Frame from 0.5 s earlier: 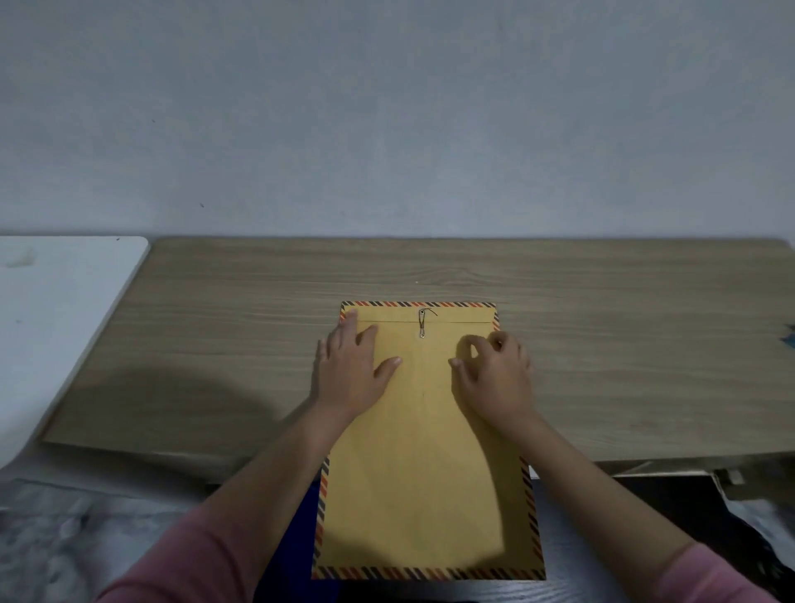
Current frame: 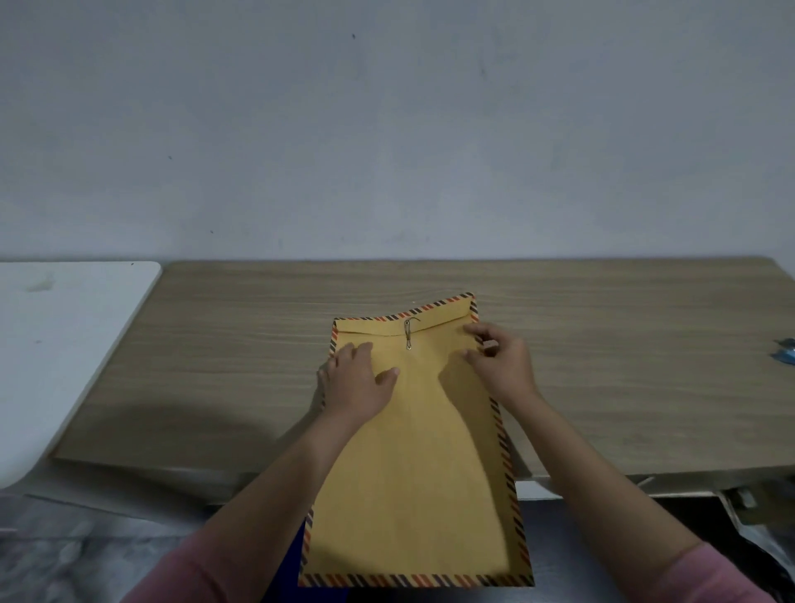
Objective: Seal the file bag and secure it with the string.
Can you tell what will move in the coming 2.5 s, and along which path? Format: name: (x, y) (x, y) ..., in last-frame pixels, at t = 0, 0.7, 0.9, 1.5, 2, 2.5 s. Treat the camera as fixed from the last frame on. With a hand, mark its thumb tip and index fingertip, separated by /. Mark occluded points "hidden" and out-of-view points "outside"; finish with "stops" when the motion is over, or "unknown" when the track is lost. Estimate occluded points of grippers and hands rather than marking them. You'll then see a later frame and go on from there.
yellow file envelope with striped border: (414, 441) (390, 239) (363, 245) (287, 296) (263, 381) (258, 354)
left hand: (395, 364)/(369, 339) (372, 189)/(370, 125) (298, 132)/(282, 52) (201, 245)/(161, 180) (249, 372)/(225, 324) (233, 338)/(227, 312)
right hand: (461, 352)/(463, 328) (456, 193)/(464, 180) (455, 199)/(486, 149) (349, 267)/(362, 220) (296, 365)/(309, 331) (273, 348)/(300, 311)

